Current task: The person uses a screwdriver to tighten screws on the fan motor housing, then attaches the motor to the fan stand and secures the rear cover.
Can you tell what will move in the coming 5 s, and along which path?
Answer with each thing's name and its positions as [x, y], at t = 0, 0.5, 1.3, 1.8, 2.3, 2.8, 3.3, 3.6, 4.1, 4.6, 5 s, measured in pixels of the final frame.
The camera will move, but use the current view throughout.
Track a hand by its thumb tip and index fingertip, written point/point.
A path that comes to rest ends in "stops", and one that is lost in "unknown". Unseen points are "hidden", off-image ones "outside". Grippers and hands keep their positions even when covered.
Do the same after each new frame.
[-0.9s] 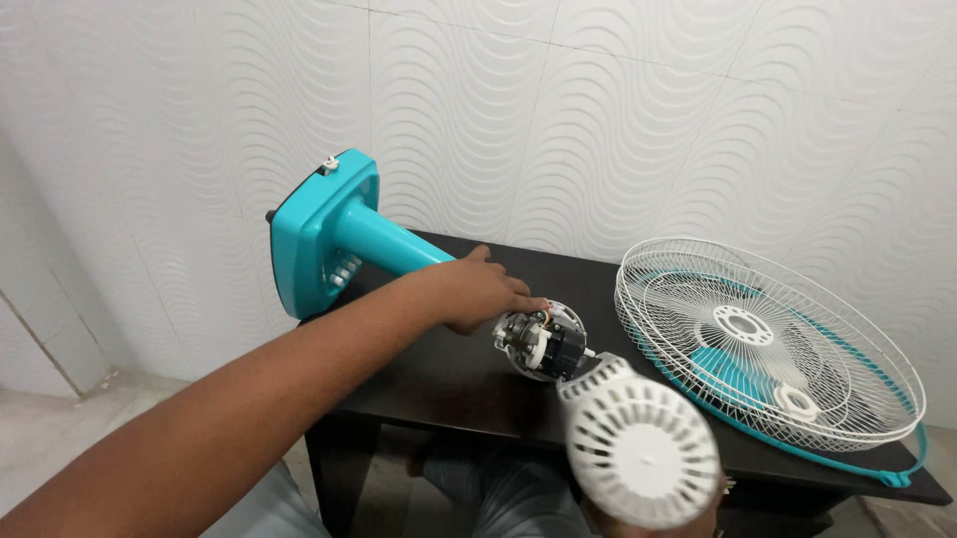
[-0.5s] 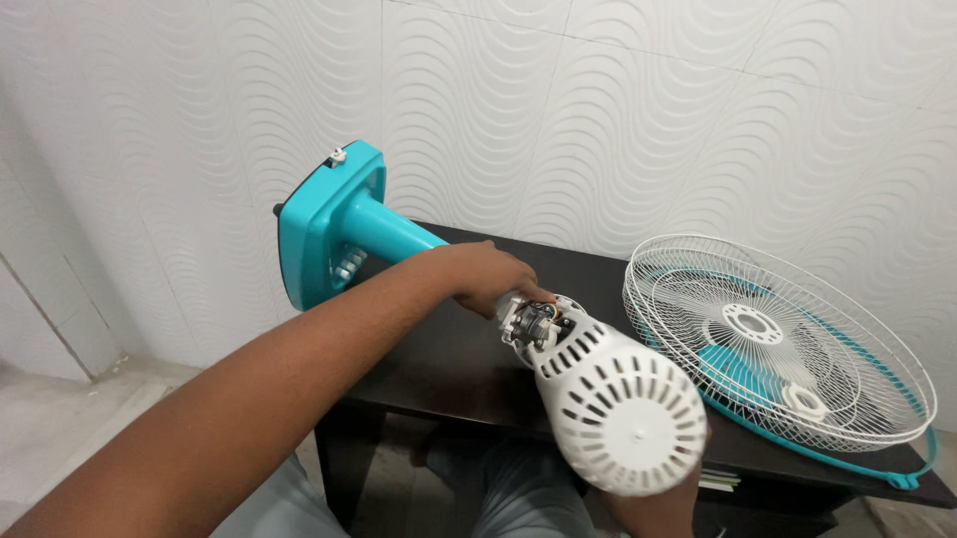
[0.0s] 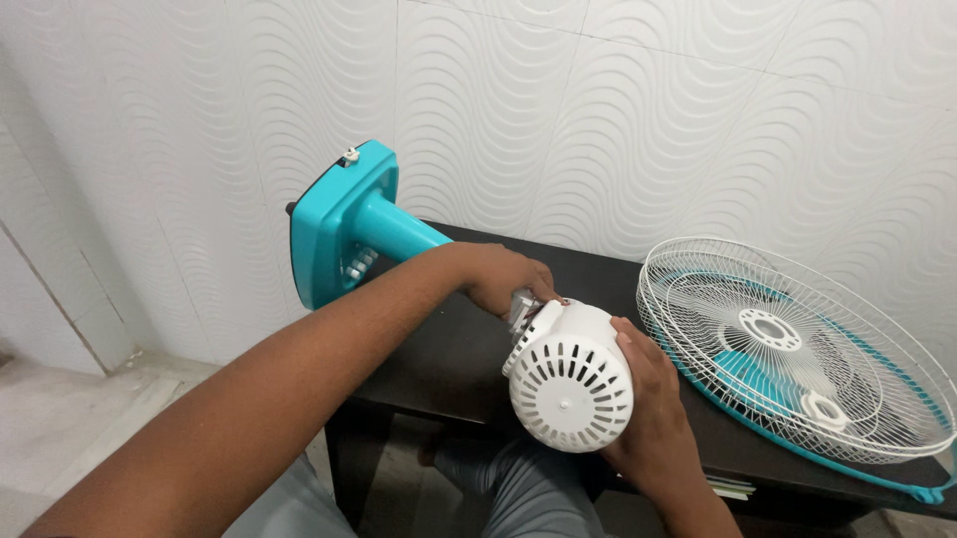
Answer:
teal fan stand with motor: [401, 236] [401, 237] [407, 239] [405, 238] [411, 242] [385, 226] [366, 244] [367, 247] [376, 254] [388, 263] [392, 261]
white vented motor cover: [570, 374] [565, 385] [566, 373] [559, 357] [583, 337] [610, 323] [580, 317] [570, 328] [569, 316] [564, 316] [561, 317]
left hand: [510, 326]/[557, 309] [564, 295]/[551, 303] [579, 305]/[555, 314] [547, 288]/[527, 273] [486, 302]/[506, 265] [462, 305]/[486, 271] [449, 321]/[469, 292] [443, 324]/[472, 292] [452, 322]/[486, 285] [474, 342]/[517, 301] [511, 325]/[515, 310]
right hand: [573, 414]/[622, 336] [570, 416]/[617, 349] [566, 416]/[617, 316] [566, 401]/[599, 310] [591, 392]/[624, 298] [603, 385]/[633, 312] [582, 370]/[625, 307] [563, 396]/[626, 315] [573, 372]/[613, 332] [574, 357]/[605, 336] [573, 356]/[593, 350]

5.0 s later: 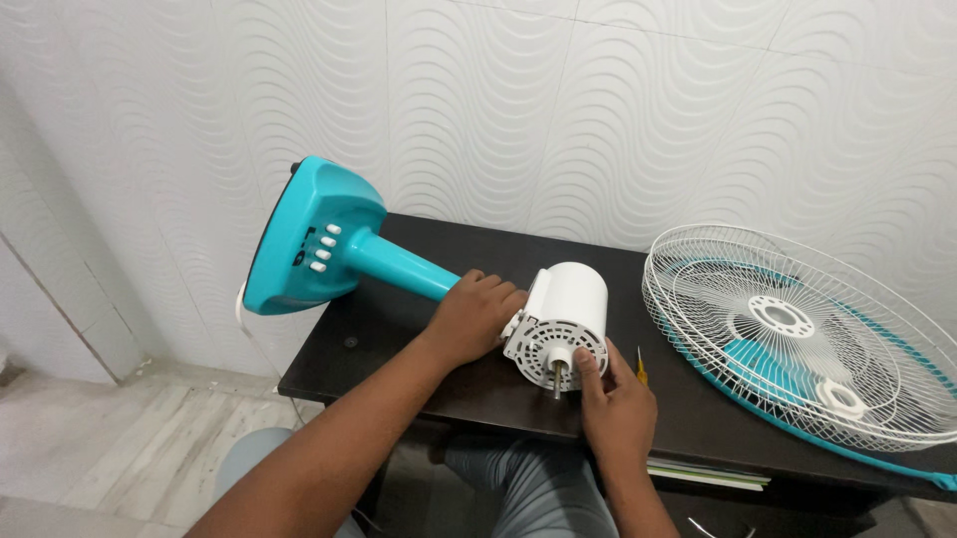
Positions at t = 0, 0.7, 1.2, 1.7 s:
teal fan stand with motor: [389, 263] [380, 273] [370, 270] [371, 284]
white vented motor cover: [565, 311] [566, 318] [558, 329] [568, 340]
left hand: [514, 322]/[518, 307] [501, 346]/[527, 292] [495, 352]/[538, 303] [496, 359]/[520, 323]
right hand: [579, 351]/[600, 343] [569, 371]/[614, 332] [540, 405]/[606, 321] [535, 387]/[604, 325]

